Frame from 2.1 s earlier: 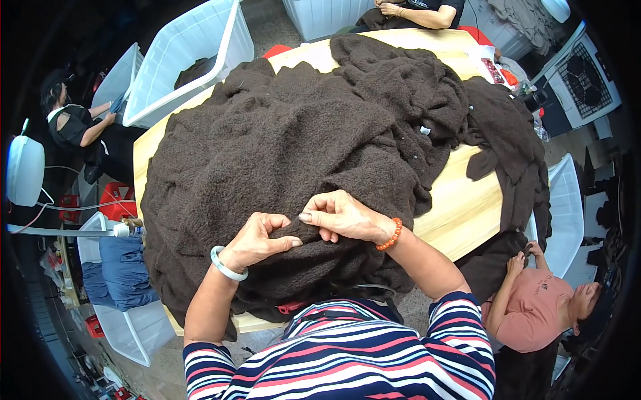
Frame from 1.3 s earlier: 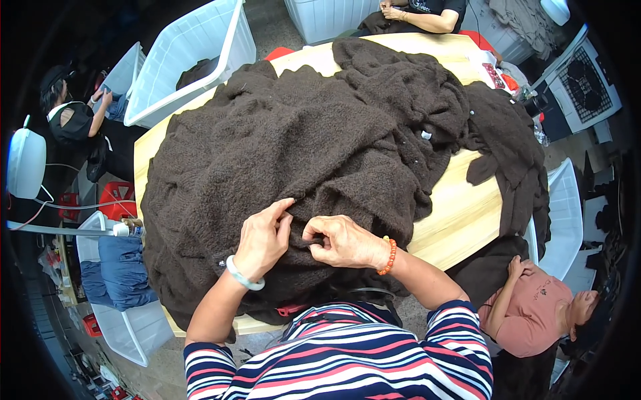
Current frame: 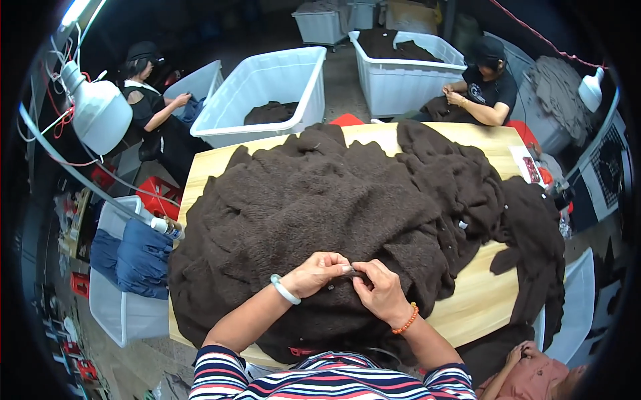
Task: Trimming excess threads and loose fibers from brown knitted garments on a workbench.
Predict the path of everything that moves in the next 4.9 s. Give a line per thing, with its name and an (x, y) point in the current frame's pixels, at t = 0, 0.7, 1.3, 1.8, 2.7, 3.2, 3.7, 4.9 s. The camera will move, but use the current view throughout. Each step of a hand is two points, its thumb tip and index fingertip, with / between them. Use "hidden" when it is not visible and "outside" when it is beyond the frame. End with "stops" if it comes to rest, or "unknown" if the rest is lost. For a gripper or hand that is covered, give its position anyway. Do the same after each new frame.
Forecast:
brown knitted cardigan: (325, 245) (339, 241) stops
left hand: (348, 266)/(350, 269) (340, 275)/(344, 269) (342, 273)/(344, 270) (338, 272)/(342, 269) (338, 276)/(340, 270) (341, 279)/(343, 275) (343, 285)/(343, 279) (337, 270)/(337, 260)
right hand: (357, 277)/(356, 265) (356, 280)/(357, 268) (356, 276)/(350, 267) (355, 278)/(348, 269) (356, 276)/(350, 272) (358, 282)/(353, 276) (355, 288)/(350, 285) (346, 280)/(353, 275)

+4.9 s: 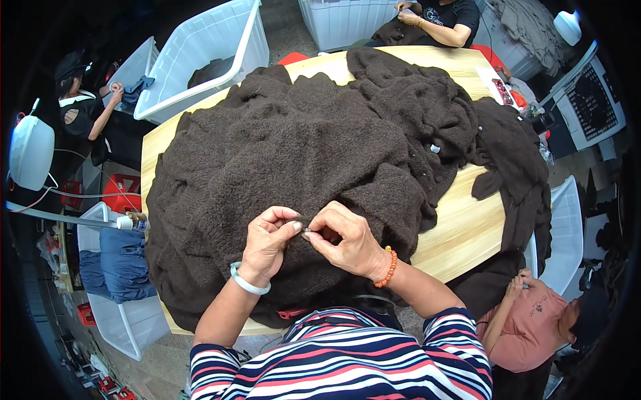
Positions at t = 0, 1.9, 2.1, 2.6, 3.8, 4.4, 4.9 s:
brown knitted cardigan: (306, 190) (373, 126) (250, 42) (200, 76) stops
brown knitted cardigan with buttons: hidden hidden (282, 216) (299, 205) (276, 180) (300, 155) (291, 152)
left hand: (297, 225)/(295, 213) (317, 109)/(331, 91) (138, 31)/(154, 23) (254, 278)/(236, 263) (224, 236)/(224, 236) (196, 188)/(204, 179) (194, 174)/(199, 166)
right hand: (309, 234)/(316, 227) (454, 193)/(458, 145) (453, 180)/(455, 145) (352, 253)/(347, 203) (348, 215)/(342, 207) (405, 106)/(409, 89) (379, 153)/(377, 150)

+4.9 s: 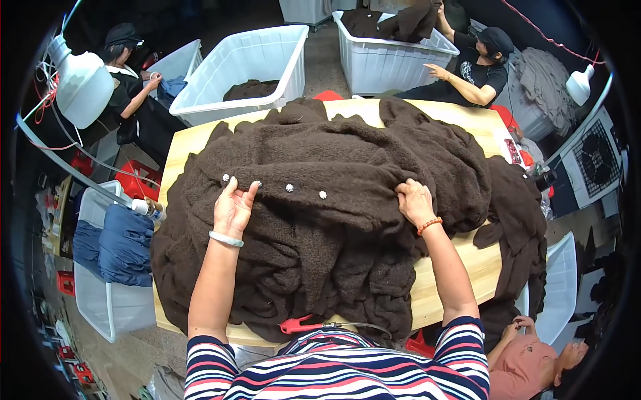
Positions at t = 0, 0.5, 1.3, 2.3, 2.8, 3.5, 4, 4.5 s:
brown knitted cardigan with buttons: (325, 178) (330, 186) (338, 192) (337, 186) (332, 186) (337, 188) (336, 190) (332, 191)
red air blow gun: (298, 325) (298, 325) (327, 300) (392, 271) (383, 271) (384, 270) (368, 268) (358, 270)
left hand: (232, 177)/(238, 172) (259, 192)/(262, 187) (276, 188)/(283, 185) (319, 206)/(318, 196) (310, 204)/(313, 199) (325, 212)/(321, 202) (302, 212)/(302, 212) (282, 204)/(284, 198)
right hand: (398, 194)/(397, 191) (348, 291)/(346, 283) (342, 316)/(352, 310) (393, 280)/(393, 270) (385, 276)/(385, 267) (386, 281)/(385, 269) (371, 279)/(370, 267) (363, 277)/(360, 264)

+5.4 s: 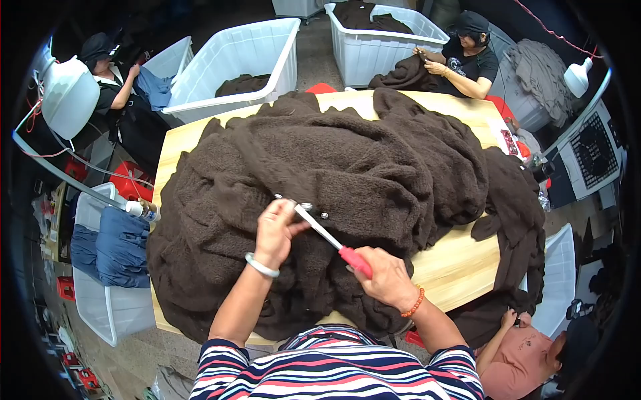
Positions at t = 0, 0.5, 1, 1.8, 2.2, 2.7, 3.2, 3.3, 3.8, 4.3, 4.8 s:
brown knitted cardigan with buttons: (330, 180) (349, 180) (421, 223) (302, 211) (316, 204) (322, 196) (322, 198) (325, 197) (337, 202) (332, 200) (331, 203)
red air blow gun: (355, 261) (426, 249) (564, 244) (379, 240) (353, 270) (398, 252) (384, 256) (432, 228) (430, 217) (368, 230) (362, 228)
left hand: (294, 205)/(296, 207) (352, 231)/(361, 207) (408, 228)/(404, 229) (218, 257)/(211, 234) (231, 249)/(238, 238) (229, 183)/(230, 179) (241, 155)/(240, 148) (242, 155)/(241, 148) (299, 192)/(303, 167) (323, 225)/(329, 197) (320, 224)/(323, 197)
right hand: (353, 268)/(358, 253) (408, 261)/(412, 249) (550, 245)/(554, 238) (376, 254)/(377, 234) (365, 276)/(363, 265) (383, 265)/(386, 252) (381, 267)/(378, 253) (414, 248)/(412, 233) (417, 222)/(421, 214) (364, 240)/(376, 235) (360, 237)/(373, 236)

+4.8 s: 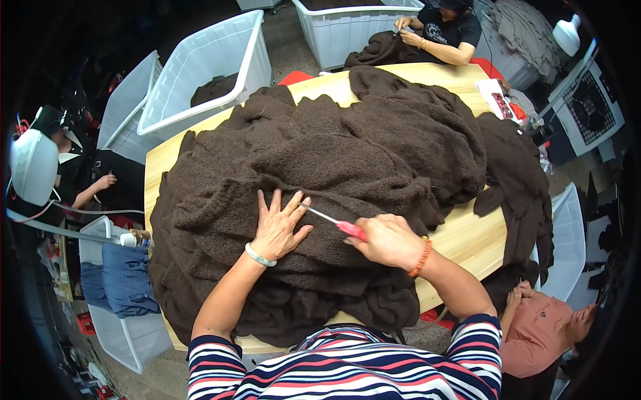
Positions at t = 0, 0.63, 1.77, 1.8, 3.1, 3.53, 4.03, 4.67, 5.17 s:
brown knitted cardigan with buttons: (316, 205) (304, 207) (305, 200) (306, 201) (313, 200) (311, 202) (311, 206) (315, 214) (359, 231)
red air blow gun: (351, 230) (345, 234) (305, 220) (302, 221) (332, 235) (352, 241) (353, 244) (306, 262) (424, 232)
left hand: (308, 228)/(306, 199) (270, 203)/(269, 179) (239, 181)/(225, 191) (239, 182)/(226, 191) (274, 191)/(272, 181) (289, 192)/(291, 185) (254, 183)/(246, 164) (239, 199)/(232, 191) (279, 324)/(280, 312)
right hand: (349, 241)/(365, 236) (337, 245)/(343, 233) (302, 230)/(315, 221) (299, 230)/(312, 221) (327, 243)/(336, 233) (348, 250)/(361, 243) (345, 251)/(354, 241) (302, 272)/(317, 260) (304, 296)/(300, 280)

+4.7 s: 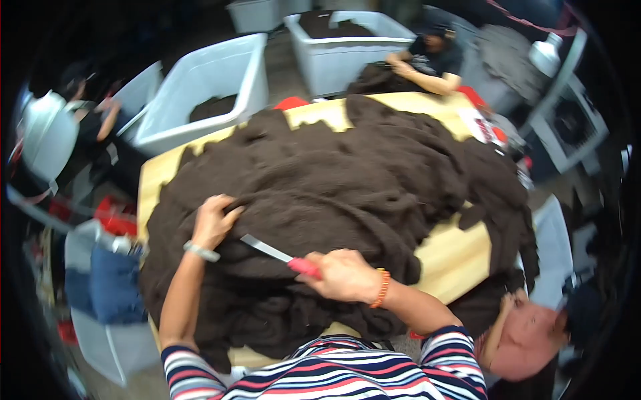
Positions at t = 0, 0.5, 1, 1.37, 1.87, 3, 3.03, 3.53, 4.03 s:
brown knitted cardigan with buttons: (311, 225) (352, 236) (464, 199) (484, 216) (493, 214) stops
red air blow gun: (304, 267) (409, 238) (473, 214) (500, 201) (458, 182) (425, 191) (428, 189) (462, 181) (291, 243)
bundle of brown knitted garments: (411, 150) (411, 150) (411, 150) (411, 150) (404, 161) (394, 160) (392, 161) (372, 145) (267, 200)
left hand: (238, 212)/(231, 204) (289, 315)/(291, 301) (440, 285)/(455, 268) (406, 216)/(396, 207) (380, 172)/(368, 181) (373, 172)/(379, 173) (372, 171)/(376, 171) (266, 185)/(265, 181) (151, 219)/(142, 211)
right hand: (302, 276)/(314, 266) (301, 303)/(297, 288) (500, 214)/(513, 194) (492, 203)/(493, 202) (451, 176)/(450, 180) (415, 191)/(419, 194) (418, 192)/(422, 194) (438, 192)/(434, 162) (271, 232)/(281, 242)

